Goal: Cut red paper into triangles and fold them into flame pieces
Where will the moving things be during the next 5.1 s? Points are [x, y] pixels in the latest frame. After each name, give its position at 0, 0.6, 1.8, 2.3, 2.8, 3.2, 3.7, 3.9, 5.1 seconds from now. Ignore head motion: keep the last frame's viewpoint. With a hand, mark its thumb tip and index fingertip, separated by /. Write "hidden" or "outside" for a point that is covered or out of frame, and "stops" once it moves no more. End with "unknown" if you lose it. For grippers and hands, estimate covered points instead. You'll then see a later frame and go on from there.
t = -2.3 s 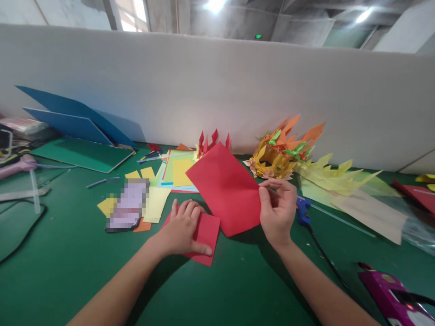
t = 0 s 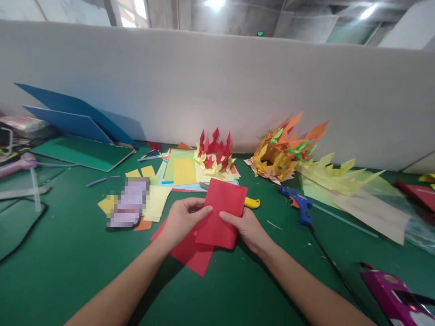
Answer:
small red paper sheet (folded): [222, 213] [222, 212] [222, 215] [201, 217] [197, 223] stops
left hand: [213, 207]/[213, 207] [212, 208]/[211, 206] [210, 218]/[215, 206] [192, 218]/[195, 207] [184, 225]/[190, 215] [182, 225]/[191, 217] [182, 227]/[192, 217] stops
right hand: [220, 213]/[218, 203] [220, 213]/[218, 203] [220, 212]/[218, 203] [217, 217]/[217, 201] [205, 239]/[197, 236] [205, 241]/[197, 237] [206, 248]/[209, 213] [207, 249]/[209, 212] [204, 222]/[211, 214]

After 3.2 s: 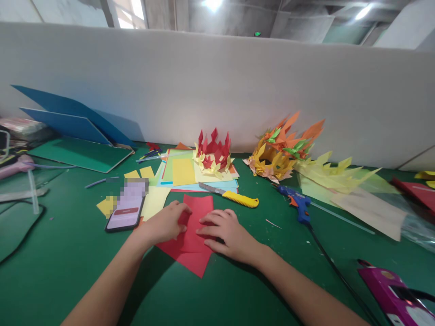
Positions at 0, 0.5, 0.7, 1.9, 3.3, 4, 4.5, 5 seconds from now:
left hand: [182, 225]/[191, 217] [182, 227]/[192, 217] [181, 227]/[191, 218] [182, 230]/[190, 216] [182, 223]/[184, 226] [198, 232]/[197, 225] [197, 233]/[206, 224] [209, 242]/[215, 223]
right hand: [204, 241]/[196, 237] [206, 248]/[209, 213] [206, 249]/[209, 212] [203, 222]/[210, 214] [204, 224]/[199, 216] [210, 225]/[204, 214] [211, 246]/[208, 207] [236, 203]/[227, 190]

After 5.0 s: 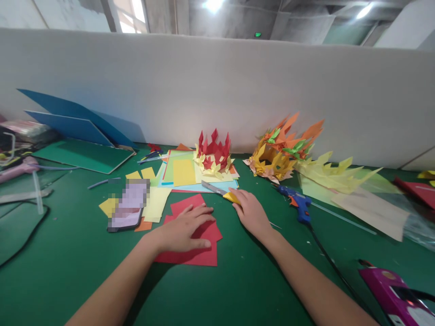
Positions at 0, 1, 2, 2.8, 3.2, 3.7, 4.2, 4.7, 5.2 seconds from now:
small red paper sheet (folded): [197, 223] [192, 226] [184, 220] [189, 223] [197, 226] [189, 222] stops
yellow utility knife: [230, 196] [235, 209] [237, 218] [234, 219] [233, 222] [233, 223] [233, 221] [234, 217] [231, 215]
left hand: [209, 242]/[215, 223] [187, 206]/[188, 187] [168, 196]/[171, 194] [174, 198]/[175, 200] [197, 206]/[201, 208] [212, 227]/[209, 209] [214, 229]/[209, 208] [213, 229]/[204, 206] [214, 229]/[203, 205]
right hand: [236, 203]/[228, 190] [249, 214]/[231, 204] [250, 216]/[231, 215] [245, 221]/[228, 218] [242, 227]/[227, 219] [238, 229]/[223, 220] [239, 226]/[225, 219] [240, 221]/[228, 217] [235, 219]/[224, 213]

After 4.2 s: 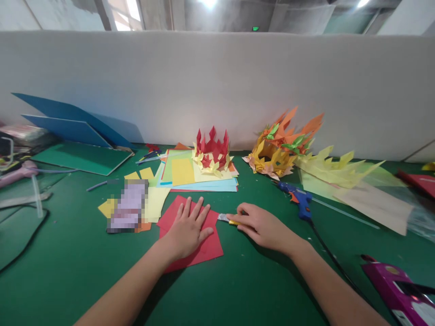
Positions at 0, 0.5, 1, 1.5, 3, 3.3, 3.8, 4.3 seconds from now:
small red paper sheet (folded): [189, 222] [188, 221] [189, 221] [194, 226] [191, 224] [191, 224] [192, 224] [197, 240]
yellow utility knife: [232, 219] [234, 215] [231, 213] [233, 218] [214, 207] [208, 202] [221, 204] [228, 206]
left hand: [213, 228]/[209, 207] [213, 227]/[203, 204] [214, 228]/[202, 204] [212, 227]/[202, 203] [206, 225]/[195, 202] [207, 224]/[195, 202] [211, 224]/[197, 207] [195, 204]/[195, 198]
right hand: [238, 225]/[225, 218] [240, 220]/[227, 215] [235, 217]/[223, 212] [238, 222]/[225, 217] [216, 211]/[206, 206] [208, 206]/[199, 201] [225, 208]/[216, 199] [233, 190]/[229, 183]

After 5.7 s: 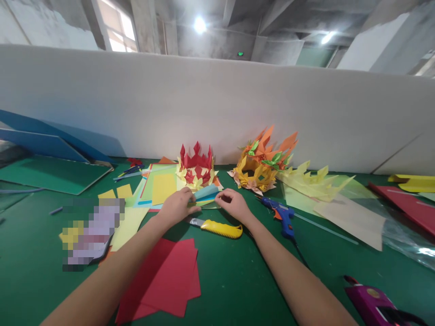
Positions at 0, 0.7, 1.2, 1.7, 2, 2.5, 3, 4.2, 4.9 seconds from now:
large red paper sheet: hidden [204, 201] [204, 200] [204, 199] [200, 203] [199, 198] [231, 261] [164, 275] [162, 282]
red and yellow paper crown: [196, 168] [196, 168] [196, 168] [196, 168] [196, 168] [196, 168] [196, 168] [186, 172] [178, 176]
left hand: [198, 208]/[194, 204] [190, 195]/[193, 196] [198, 206]/[199, 203] [196, 203]/[200, 200] [196, 206]/[197, 203] [175, 201]/[179, 204] [172, 220]/[191, 221] [143, 254]/[156, 241] [137, 230]/[150, 226]
right hand: [216, 199]/[216, 202] [213, 207]/[209, 206] [212, 199]/[210, 203] [210, 202]/[208, 206] [214, 198]/[211, 201] [227, 191]/[226, 192] [237, 183]/[229, 187] [202, 190]/[198, 166] [218, 229]/[201, 207]

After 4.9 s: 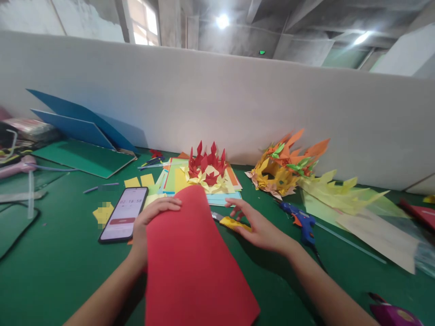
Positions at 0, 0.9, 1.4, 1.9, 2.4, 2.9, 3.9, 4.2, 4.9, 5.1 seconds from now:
yellow utility knife: [230, 223] [230, 223] [230, 223] [230, 223] [230, 223] [230, 223] [230, 223] [230, 223] [239, 212] [242, 213]
large red paper sheet: [194, 263] [179, 249] [188, 227] [200, 241] [197, 220] [210, 244] [207, 245] [205, 243] [197, 240] [194, 240]
right hand: [237, 224]/[224, 201] [230, 225]/[225, 229] [240, 212]/[236, 215] [235, 208]/[237, 211] [241, 202]/[242, 188] [217, 233]/[216, 212] [210, 234]/[212, 217] [212, 225]/[212, 214] [243, 220]/[238, 208] [244, 218]/[239, 208]

